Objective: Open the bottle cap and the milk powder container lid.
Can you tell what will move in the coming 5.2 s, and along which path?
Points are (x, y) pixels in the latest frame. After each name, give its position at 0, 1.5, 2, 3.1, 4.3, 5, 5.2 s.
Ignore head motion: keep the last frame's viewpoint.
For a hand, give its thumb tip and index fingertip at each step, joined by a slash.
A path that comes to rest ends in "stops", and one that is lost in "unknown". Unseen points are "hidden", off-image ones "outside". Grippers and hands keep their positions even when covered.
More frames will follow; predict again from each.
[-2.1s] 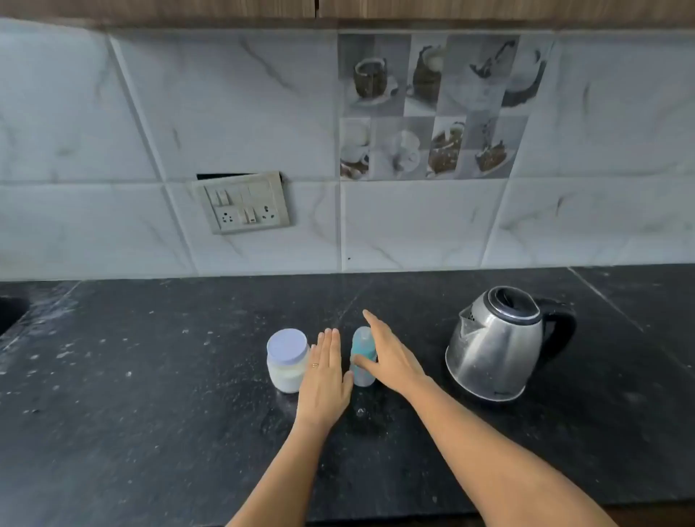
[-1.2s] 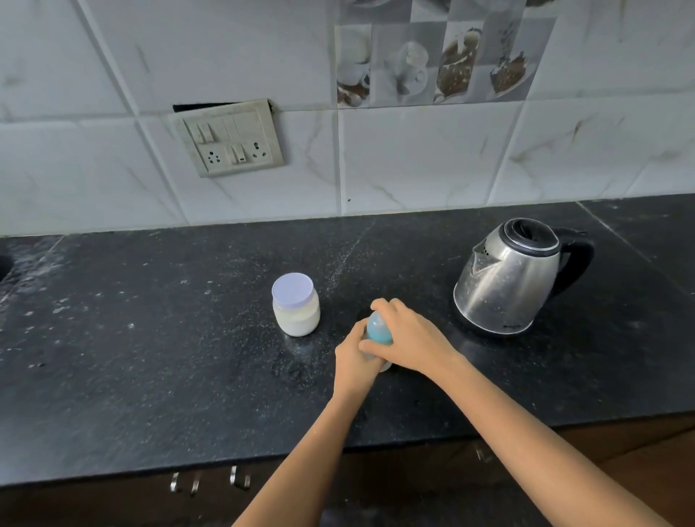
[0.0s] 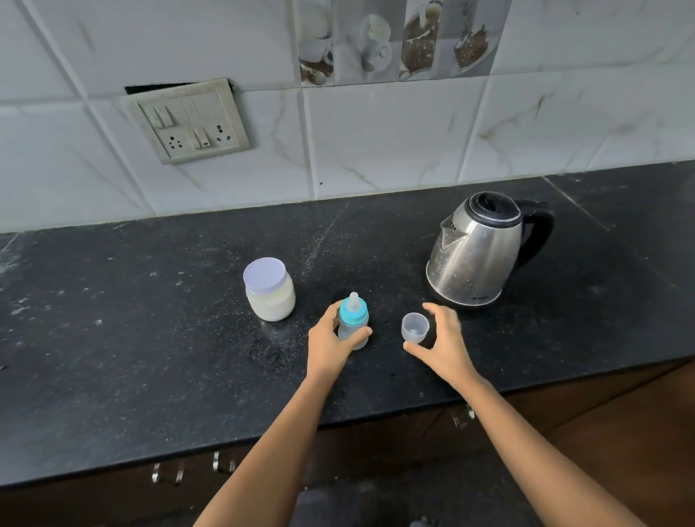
teal bottle ring with nipple: (353, 310) (395, 271) (415, 321) stops
milk powder jar: (270, 296) (270, 296) (270, 296) (267, 315) (266, 348) (269, 345) (265, 340)
lavender jar lid: (265, 274) (265, 274) (265, 274) (258, 291) (252, 328) (259, 328) (257, 322)
left hand: (370, 330)/(350, 300) (367, 334)/(354, 305) (368, 338)/(350, 304) (267, 347)/(224, 331) (291, 343)/(252, 314) (289, 347)/(266, 318) (290, 342)/(259, 309)
right hand: (405, 345)/(422, 308) (385, 292)/(392, 258) (413, 340)/(402, 310) (258, 312)/(252, 275) (248, 344)/(252, 313) (273, 340)/(270, 343) (271, 346)/(236, 328)

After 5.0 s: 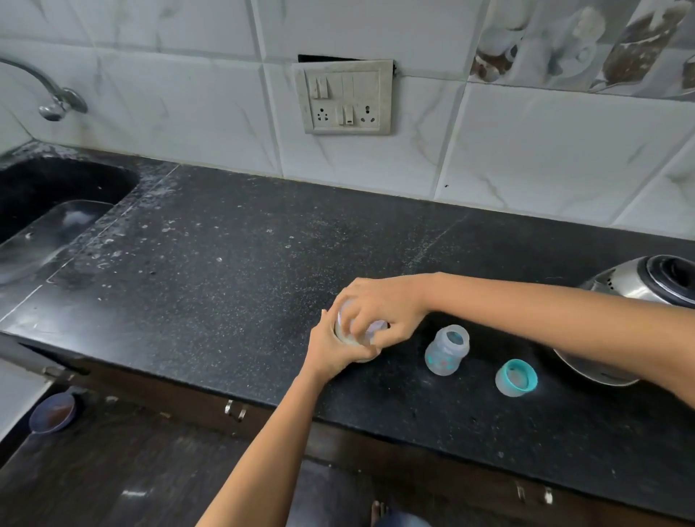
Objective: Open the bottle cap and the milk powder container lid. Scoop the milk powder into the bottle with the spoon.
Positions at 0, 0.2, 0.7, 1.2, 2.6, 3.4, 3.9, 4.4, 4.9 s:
lavender jar lid: (361, 324) (357, 316) (388, 274) (393, 300) hidden (392, 302) stops
small mint measuring spoon: hidden hidden (363, 322) (363, 322) (353, 314) (373, 306) (381, 298) (468, 308) (474, 333)
left hand: (377, 349)/(362, 311) (381, 346)/(361, 302) (382, 350)/(362, 299) (380, 342)/(354, 303) (379, 341)/(354, 302) (380, 343)/(355, 301) (383, 344)/(358, 297) (454, 351)/(423, 283) (466, 373)/(450, 327)
right hand: (367, 339)/(363, 340) (361, 342)/(333, 311) (398, 290)/(377, 264) (400, 325)/(394, 295) (357, 304)/(348, 304) (383, 295)/(380, 293) (407, 287)/(403, 286) (500, 304)/(498, 298) (505, 330)/(503, 328)

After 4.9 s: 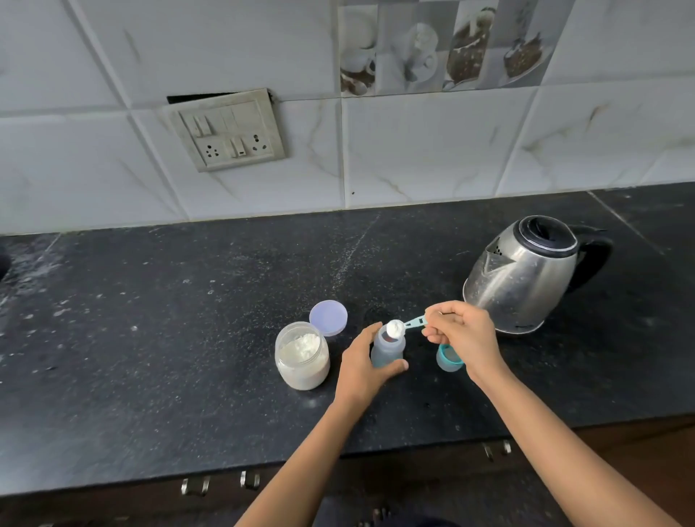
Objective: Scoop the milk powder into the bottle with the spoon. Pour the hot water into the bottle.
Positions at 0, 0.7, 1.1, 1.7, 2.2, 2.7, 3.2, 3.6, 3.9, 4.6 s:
small mint measuring spoon: (405, 326) (397, 332) (397, 338) (398, 337) (371, 297) (299, 346) stops
steel electric kettle: (528, 275) (528, 275) (528, 275) (528, 275) (528, 275) (528, 275) (528, 275) (528, 275) (515, 282) (511, 291)
left hand: (408, 365)/(385, 327) (402, 360)/(392, 328) (402, 360)/(391, 330) (401, 361)/(391, 332) (397, 373)/(371, 334) (384, 390)/(357, 352) (392, 369)/(361, 327) (401, 368)/(386, 333) (402, 361)/(389, 333) (407, 358)/(395, 328)
right hand: (429, 316)/(426, 314) (408, 330)/(402, 329) (409, 337)/(400, 333) (418, 337)/(409, 333) (402, 292)/(395, 286) (303, 330)/(300, 327) (483, 235)/(479, 231) (608, 225)/(586, 240) (591, 235)/(591, 279) (528, 222)/(534, 244)

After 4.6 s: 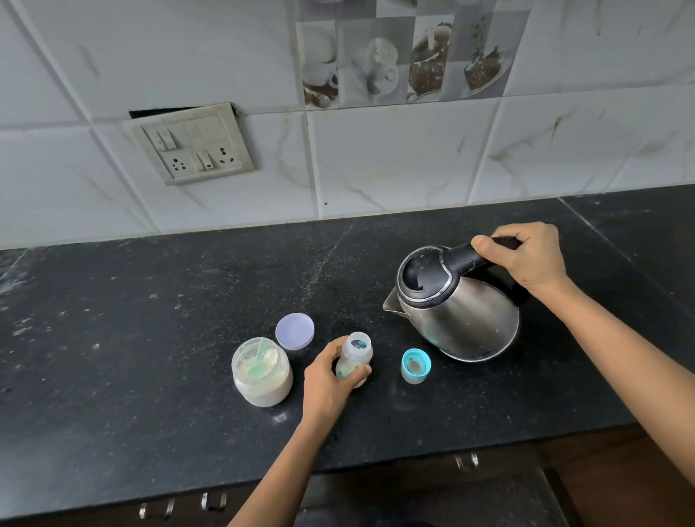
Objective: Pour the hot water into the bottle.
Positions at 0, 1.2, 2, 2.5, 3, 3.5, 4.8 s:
steel electric kettle: (458, 304) (443, 300) (450, 285) (451, 282) (447, 281) (446, 284) (458, 295)
left hand: (368, 372)/(355, 341) (380, 365)/(360, 331) (379, 367)/(359, 332) (379, 365)/(361, 332) (378, 365)/(358, 332) (377, 366)/(357, 334) (378, 356)/(357, 330)
right hand: (475, 235)/(485, 256) (384, 262)/(435, 242) (377, 251)/(432, 228) (373, 252)/(427, 227) (366, 252)/(414, 224) (366, 250)/(418, 225) (413, 220)/(462, 222)

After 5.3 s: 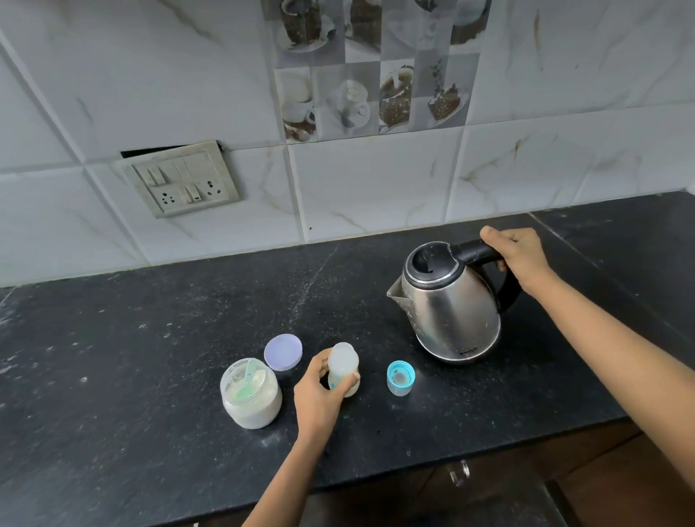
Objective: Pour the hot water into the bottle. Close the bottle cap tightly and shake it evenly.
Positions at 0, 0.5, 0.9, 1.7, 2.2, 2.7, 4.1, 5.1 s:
clear baby bottle: (343, 369) (340, 371) (335, 371) (334, 374) stops
teal bottle ring with nipple: (401, 375) (401, 375) (401, 375) (403, 381) (425, 356) (338, 352) (331, 360) (333, 359)
left hand: (356, 376)/(337, 352) (352, 378)/(333, 355) (347, 381)/(330, 356) (404, 424)/(383, 381) (407, 407)/(384, 368) (350, 393)/(309, 364) (346, 385)/(329, 355) (344, 380)/(332, 355)
right hand: (479, 227)/(486, 254) (499, 242)/(497, 264) (513, 263)/(527, 263) (395, 400)/(393, 366) (409, 363)/(416, 335) (348, 366)/(323, 346) (334, 381)/(320, 351) (330, 374)/(332, 343)

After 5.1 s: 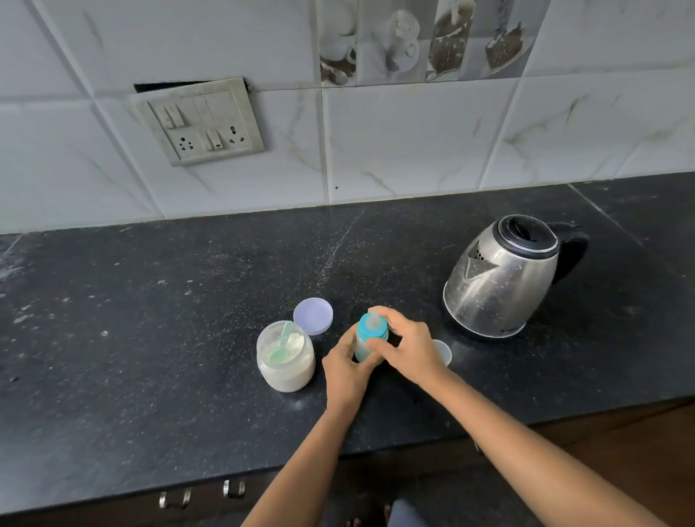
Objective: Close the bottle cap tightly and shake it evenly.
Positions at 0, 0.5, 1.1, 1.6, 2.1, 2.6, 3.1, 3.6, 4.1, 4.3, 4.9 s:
clear baby bottle: (369, 344) (370, 344) (370, 345) (368, 348) (369, 346) (370, 350) (404, 314) (419, 293) (420, 301) (414, 298) (408, 297)
clear plastic bottle cap: (441, 353) (441, 353) (424, 326) (372, 326) (372, 322) (375, 318) (425, 273) (403, 251) (403, 250) (413, 253) (412, 242)
teal bottle ring with nipple: (372, 327) (373, 327) (373, 327) (371, 333) (373, 331) (372, 331) (418, 284) (407, 261) (406, 262) (413, 262) (410, 254)
left hand: (385, 349)/(371, 323) (386, 353)/(373, 325) (386, 357)/(368, 323) (385, 355)/(369, 326) (385, 353)/(367, 324) (366, 369)/(355, 327) (360, 354)/(353, 325) (364, 354)/(352, 328) (362, 351)/(350, 323) (363, 353)/(346, 325) (358, 353)/(342, 327)
right hand: (370, 342)/(371, 310) (371, 337)/(384, 306) (411, 342)/(422, 307) (380, 329)/(355, 314) (368, 336)/(359, 309) (367, 353)/(367, 314) (409, 276)/(405, 275) (414, 250)/(392, 260) (411, 250)/(388, 247) (411, 250)/(397, 261) (406, 245)/(392, 253)

